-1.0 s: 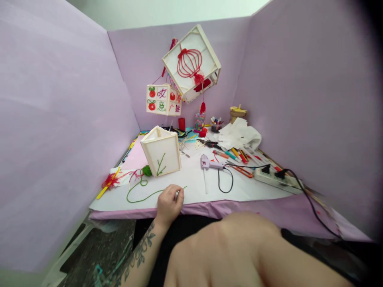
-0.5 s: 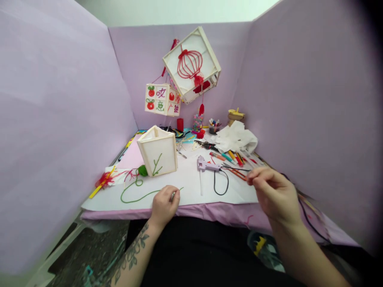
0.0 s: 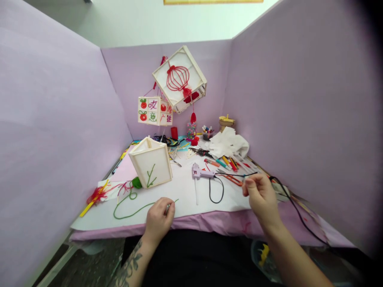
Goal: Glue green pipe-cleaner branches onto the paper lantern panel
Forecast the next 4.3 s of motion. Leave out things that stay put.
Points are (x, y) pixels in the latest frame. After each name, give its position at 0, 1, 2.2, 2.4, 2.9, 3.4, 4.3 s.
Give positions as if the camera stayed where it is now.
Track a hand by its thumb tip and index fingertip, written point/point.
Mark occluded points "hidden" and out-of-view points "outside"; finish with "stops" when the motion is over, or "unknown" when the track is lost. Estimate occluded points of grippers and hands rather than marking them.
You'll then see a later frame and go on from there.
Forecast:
orange-handled thread snips: (232, 179) (232, 179) (233, 179) (266, 181) (200, 182) (184, 199) (182, 200)
long green yarn strand: (123, 217) (119, 219) (118, 219) (119, 218) (116, 222) (113, 223) (113, 223)
left hand: (172, 204)/(174, 206) (170, 203)/(172, 207) (171, 204)/(173, 206) (170, 202)/(172, 205) (174, 193)/(176, 195) (171, 193)/(173, 193) (175, 196)/(177, 198)
right hand: (247, 178)/(248, 184) (214, 164)/(210, 164) (248, 184)/(239, 185) (277, 186)/(267, 180) (194, 187)/(195, 182) (186, 196)/(182, 206) (184, 198)/(183, 209)

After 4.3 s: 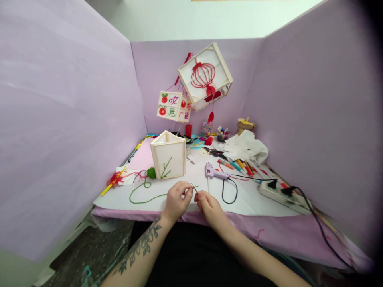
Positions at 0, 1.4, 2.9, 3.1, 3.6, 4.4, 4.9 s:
orange-handled thread snips: (197, 194) hidden (249, 196) stops
short green yarn piece: hidden (186, 183) hidden (207, 202) (211, 199) (207, 207) (208, 205)
left hand: (190, 189)/(192, 191) (182, 181)/(185, 181) (210, 204)/(206, 207) (208, 201)/(206, 207) (212, 204)/(208, 204) (208, 199)/(205, 206) (208, 203)/(206, 212)

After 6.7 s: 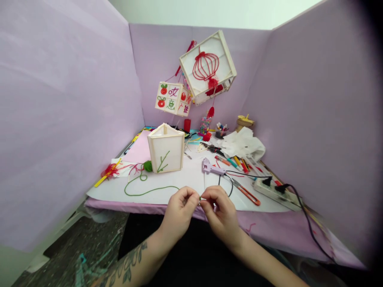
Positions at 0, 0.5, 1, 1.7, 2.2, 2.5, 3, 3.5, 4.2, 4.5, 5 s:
lilac hot glue gun: (211, 168) (211, 168) (211, 168) (211, 168) (211, 168) (210, 168) (215, 158) (219, 176) (212, 179) stops
short green yarn piece: (200, 199) (201, 199) (201, 200) (200, 199) (185, 186) (187, 182) (189, 175) (191, 169) (193, 173) stops
left hand: (198, 194)/(196, 203) (200, 194)/(199, 204) (199, 195)/(198, 204) (196, 195)/(198, 203) (182, 185)/(184, 192) (173, 182)/(175, 187) (173, 182)/(175, 187) (188, 168)/(190, 173) (190, 171)/(192, 176) stops
right hand: (203, 199)/(203, 201) (205, 195)/(205, 200) (203, 193)/(204, 200) (202, 194)/(203, 200) (233, 175)/(231, 175) (216, 175)/(214, 168) (217, 166)/(212, 160) (214, 179)/(210, 181) (204, 183)/(202, 178) stops

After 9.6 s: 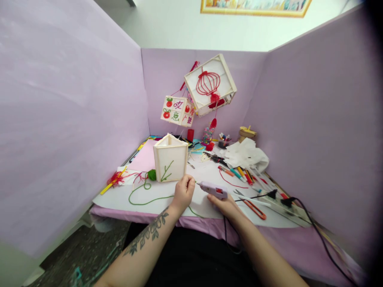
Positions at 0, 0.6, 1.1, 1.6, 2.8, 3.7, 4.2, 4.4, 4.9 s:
triangular paper lantern with wooden frame: (171, 159) (171, 159) (171, 159) (171, 159) (185, 164) (188, 165) stops
lilac hot glue gun: (214, 191) (217, 191) (215, 180) (209, 182) (217, 187) stops
short green yarn piece: (197, 183) (198, 184) hidden hidden (172, 180) stops
left hand: (193, 180)/(194, 185) (194, 180)/(195, 185) (170, 177)/(171, 184) (158, 179)/(159, 183) (175, 173)/(173, 176) (177, 177)/(174, 179) (175, 178)/(174, 182) stops
right hand: (207, 195)/(206, 194) (209, 195)/(206, 192) (216, 190)/(214, 176) (211, 185)/(208, 176) (199, 171)/(200, 171) stops

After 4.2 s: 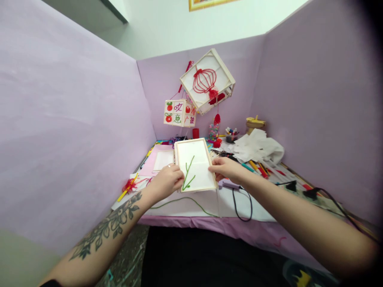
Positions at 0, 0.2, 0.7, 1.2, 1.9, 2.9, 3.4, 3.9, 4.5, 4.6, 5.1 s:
short green yarn piece: (183, 183) (182, 183) (183, 184) (183, 187) stops
left hand: (183, 180)/(182, 184) (181, 179)/(182, 183) (182, 179)/(185, 182) (180, 180)/(184, 187) (182, 182)/(184, 188) (180, 182)/(182, 188) (181, 187)/(181, 189) (180, 194)/(184, 194) (173, 188)/(177, 189) (171, 191)/(175, 188) (175, 195)/(180, 196)

